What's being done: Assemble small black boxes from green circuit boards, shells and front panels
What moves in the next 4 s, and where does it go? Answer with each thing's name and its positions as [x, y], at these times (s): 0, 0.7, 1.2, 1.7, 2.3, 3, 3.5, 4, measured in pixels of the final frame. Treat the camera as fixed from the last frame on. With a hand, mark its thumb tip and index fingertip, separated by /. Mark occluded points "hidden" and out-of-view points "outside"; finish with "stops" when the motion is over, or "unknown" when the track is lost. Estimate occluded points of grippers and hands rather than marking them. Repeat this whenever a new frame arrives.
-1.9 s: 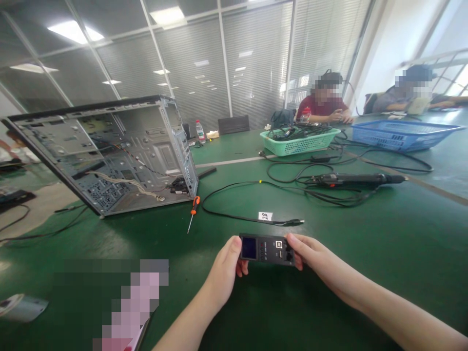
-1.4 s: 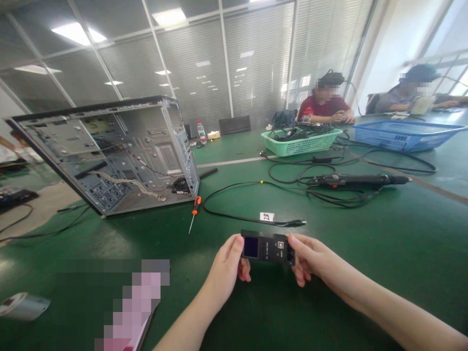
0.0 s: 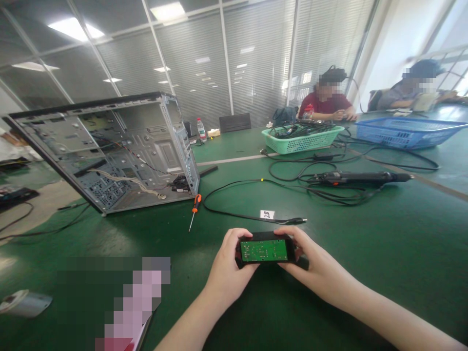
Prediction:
black plastic box shell: [266, 248] [272, 269] [269, 255] [268, 253] [247, 255] [269, 250] [268, 252] [266, 247]
green circuit board: [264, 251] [265, 245] [265, 241] [267, 247] [264, 248] hidden hidden hidden
left hand: [256, 261]/[253, 239] [249, 235]/[248, 260] [258, 251]/[249, 229] [260, 263]/[253, 238] [259, 266]/[255, 243] [259, 266]/[254, 242] [259, 267]/[254, 242] [255, 260]/[252, 238]
right hand: [282, 259]/[275, 236] [281, 244]/[283, 263] [282, 247]/[278, 245] [284, 253]/[274, 230] [255, 253]/[249, 243] unknown

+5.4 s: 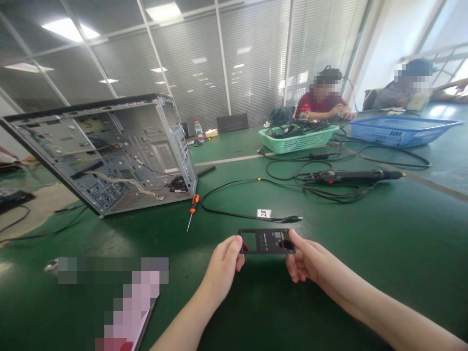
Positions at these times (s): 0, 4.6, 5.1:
left hand: [240, 233]/[244, 259] [244, 253]/[252, 238] [245, 253]/[252, 238]

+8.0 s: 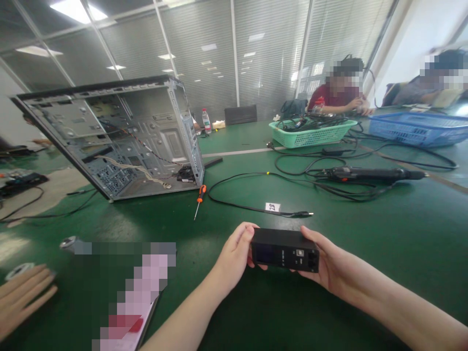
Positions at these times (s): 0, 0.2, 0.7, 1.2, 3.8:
black plastic box shell: [284, 250] [283, 247] [276, 245] [252, 248] [276, 244]
left hand: [253, 224]/[261, 234] [262, 239]/[261, 232] [267, 258]/[263, 242] stops
right hand: [292, 230]/[286, 238] [293, 235]/[293, 237] [296, 250]/[287, 235] [264, 247]/[256, 233] [355, 257]/[351, 225]

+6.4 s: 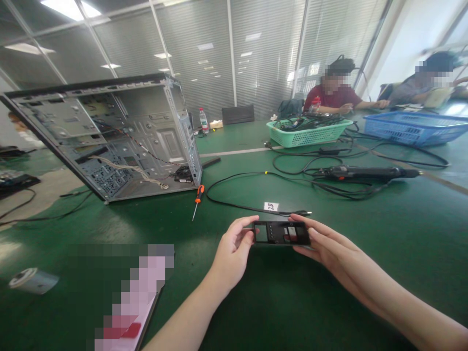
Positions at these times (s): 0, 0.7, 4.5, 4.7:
left hand: [253, 233]/[260, 219] [253, 234]/[257, 219] [261, 246]/[270, 246] [261, 246]/[270, 245]
right hand: [307, 226]/[291, 218] [298, 236]/[288, 223] unknown

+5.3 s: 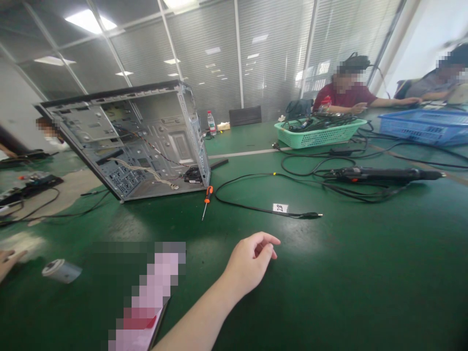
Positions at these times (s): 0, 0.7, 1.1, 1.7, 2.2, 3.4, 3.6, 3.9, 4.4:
left hand: [271, 247]/[280, 246] [282, 258]/[274, 230] [279, 258]/[274, 234] [259, 227]/[256, 232] [259, 221]/[262, 239] [280, 254]/[269, 236] [272, 254]/[271, 250] [265, 248]/[267, 252] [278, 260]/[272, 228]

